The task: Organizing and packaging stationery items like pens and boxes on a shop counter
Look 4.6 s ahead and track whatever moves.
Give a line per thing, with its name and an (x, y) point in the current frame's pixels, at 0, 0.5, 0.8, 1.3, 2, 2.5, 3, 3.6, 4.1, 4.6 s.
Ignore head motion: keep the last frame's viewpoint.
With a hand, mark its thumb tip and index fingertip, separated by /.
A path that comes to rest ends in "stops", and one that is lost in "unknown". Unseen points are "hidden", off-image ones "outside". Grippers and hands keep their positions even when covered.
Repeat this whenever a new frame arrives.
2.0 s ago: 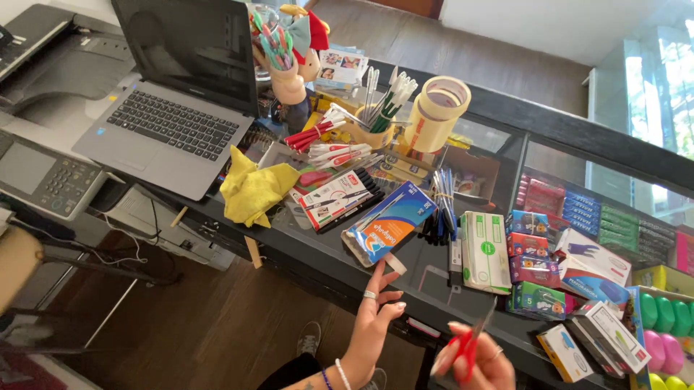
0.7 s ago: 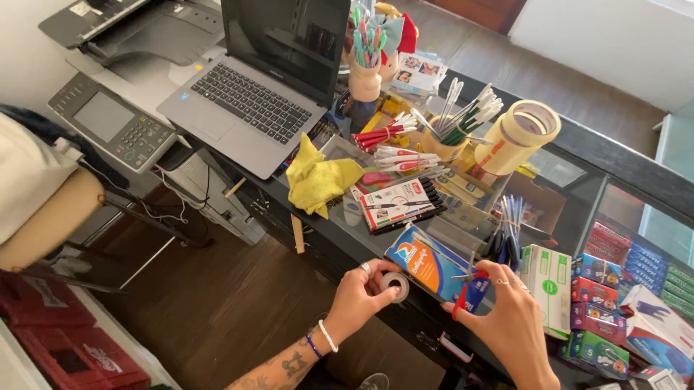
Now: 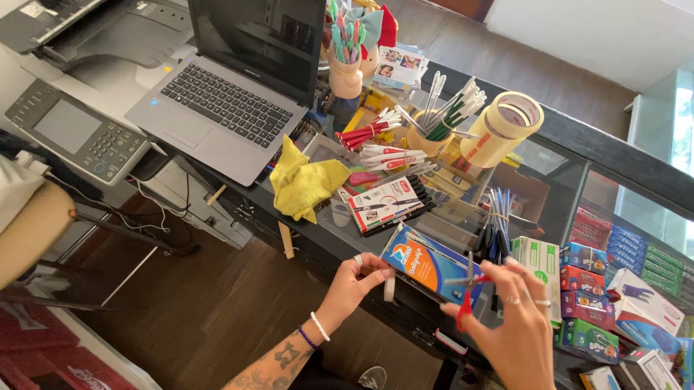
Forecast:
red-handled scissors: (470, 288) (431, 306) (421, 294) (422, 292) (422, 291) (408, 266) (414, 299) (444, 310) (462, 311) (471, 226)
small roll of clear tape: (389, 287) (388, 291) (390, 290) (388, 292) (387, 293) (366, 308) (366, 300) (393, 300) (377, 299) (360, 268)
left hand: (389, 272)/(389, 275) (388, 276)/(389, 275) (390, 277)/(391, 273) (387, 276)/(391, 275) (388, 278)/(390, 275) (368, 291)/(370, 292) (370, 287)/(371, 290) (398, 305)/(400, 293) (392, 313)/(394, 281) (385, 240)/(388, 234)
right hand: (446, 315)/(477, 271) (425, 333)/(448, 318) (416, 321)/(441, 313) (413, 316)/(436, 308) (417, 319)/(437, 305) (395, 274)/(412, 248) (380, 298)/(410, 276) (405, 298)/(443, 291) (414, 291)/(463, 291) (424, 232)/(461, 214)

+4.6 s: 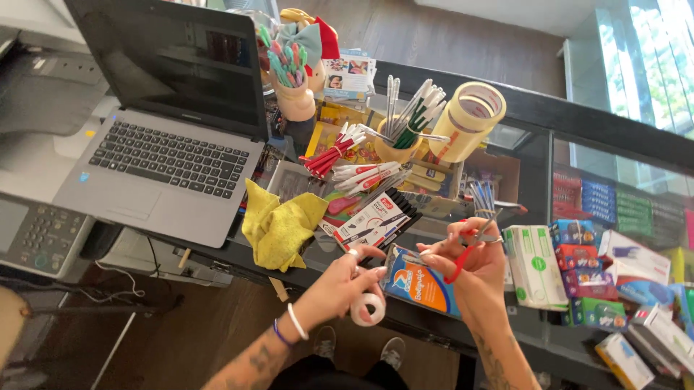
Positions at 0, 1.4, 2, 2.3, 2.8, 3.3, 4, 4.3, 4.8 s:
red-handled scissors: (473, 245) (440, 219) (445, 219) (444, 220) (431, 219) (428, 217) (426, 215) (415, 218) (410, 220)
small roll of clear tape: (368, 309) (375, 287) (393, 309) (388, 308) (386, 302) hidden hidden hidden hidden
left hand: (386, 272)/(386, 261) (387, 250)/(391, 252) (403, 291)/(395, 260) (397, 284)/(398, 257) (402, 297)/(397, 259) (399, 288)/(395, 255) (407, 286)/(388, 260) (404, 282)/(388, 265) (419, 293)/(417, 269)
right hand: (426, 262)/(459, 234) (414, 236)/(437, 205) (419, 238)/(438, 210) (417, 237)/(438, 212) (408, 239)/(428, 209) (407, 237)/(428, 207) (408, 236)/(424, 208) (405, 237)/(417, 209) (404, 237)/(411, 212)

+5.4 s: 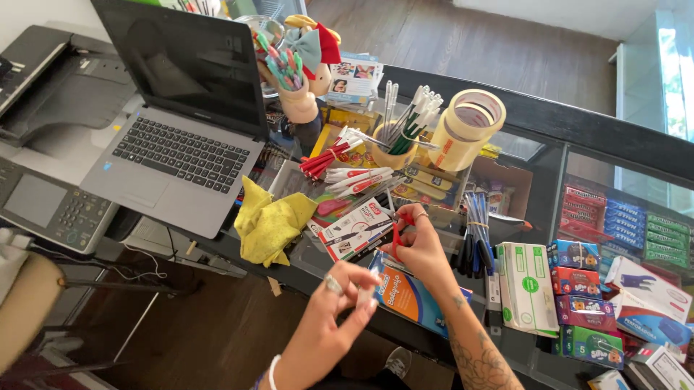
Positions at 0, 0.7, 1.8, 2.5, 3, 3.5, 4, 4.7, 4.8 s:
red-handled scissors: (396, 227) (397, 228) (422, 349) (424, 329) (406, 353) (403, 357) (400, 362) stops
small roll of clear tape: (369, 298) (372, 325) (374, 319) (378, 310) (370, 333) (368, 335) (367, 339) stops
left hand: (374, 302)/(378, 287) (379, 329)/(387, 323) (349, 285)/(345, 271) (377, 271)/(376, 285) stops
right hand: (386, 247)/(396, 220) (387, 244)/(397, 217) (370, 340)/(418, 324) (373, 330)/(418, 310) (358, 352)/(404, 337) (357, 352)/(399, 340) (357, 355)/(397, 341) stops

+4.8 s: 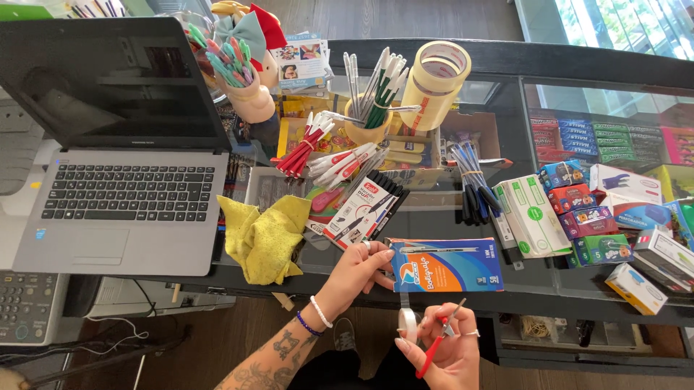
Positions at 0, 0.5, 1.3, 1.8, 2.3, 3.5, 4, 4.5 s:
red-handled scissors: (442, 335) (467, 360) (434, 285) (433, 282) (434, 274) (468, 291) (454, 306) (440, 290)
small roll of clear tape: (407, 325) (397, 301) (397, 301) (397, 301) (397, 301) (398, 281) (400, 296) (401, 297)
left hand: (392, 250)/(393, 263) (393, 250)/(393, 263) (404, 243)/(392, 267) (412, 274)/(406, 250) (410, 270)/(407, 251) (404, 284)/(391, 280) (398, 283)/(398, 285) (394, 285)/(397, 280)
right hand: (400, 343)/(435, 316) (415, 334)/(461, 322) (447, 292)/(433, 272) (440, 284)/(436, 261) (426, 288)/(434, 257) (455, 320)/(456, 267) (459, 336)/(461, 318) (442, 306)/(455, 306)

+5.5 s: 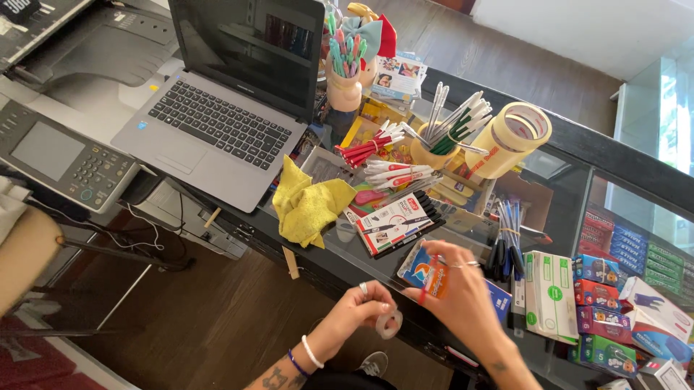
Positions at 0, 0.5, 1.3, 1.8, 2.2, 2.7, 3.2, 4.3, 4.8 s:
red-handled scissors: (427, 280) (488, 299) (460, 347) (466, 243) (464, 225) (462, 221) stops
small roll of clear tape: (388, 323) (381, 321) (429, 330) (389, 294) (386, 302) (385, 299) (387, 297) (388, 289) (394, 277)
left hand: (388, 307)/(389, 306) (388, 311)/(385, 310) (430, 338)/(435, 323) (400, 290)/(401, 282) (405, 284)/(402, 290) (407, 280)/(402, 289) (410, 281)/(400, 288) (409, 270)/(394, 274) (422, 255)/(417, 248)
right hand: (407, 293)/(426, 249) (432, 297)/(451, 267) (435, 326)/(464, 328) (443, 244)/(474, 224) (439, 231)/(466, 213) (438, 230)/(464, 212) (436, 229)/(462, 212) stops

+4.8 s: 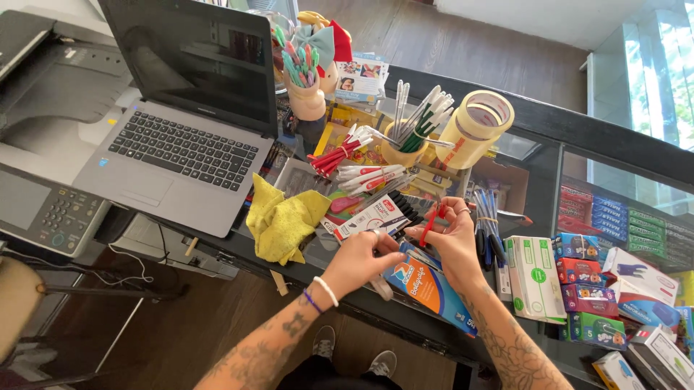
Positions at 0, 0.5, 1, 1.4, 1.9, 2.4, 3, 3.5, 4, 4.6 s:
red-handled scissors: (433, 218) (429, 222) (423, 223) (435, 215) (444, 297) (447, 329) (416, 331) (409, 318) (407, 316) (405, 310)
small roll of clear tape: (381, 287) (381, 287) (381, 287) (381, 287) (381, 287) (375, 285) (379, 301) (372, 299) (376, 296) (368, 298)
left hand: (403, 258)/(398, 250) (403, 248)/(403, 242) (405, 249)/(403, 244) (403, 249)/(400, 229) (408, 246)/(409, 245) (378, 283)/(369, 261) (390, 302)/(373, 272) (388, 303)/(382, 280) (377, 295)/(380, 291) (371, 301)/(371, 292)
right hand: (408, 231)/(437, 206) (407, 233)/(437, 205) (408, 237)/(429, 207) (415, 211)/(437, 202) (417, 302)/(443, 271) (422, 338)/(455, 295) (399, 364)/(440, 336) (395, 347)/(430, 334) (390, 336)/(428, 338) (392, 335)/(417, 333)

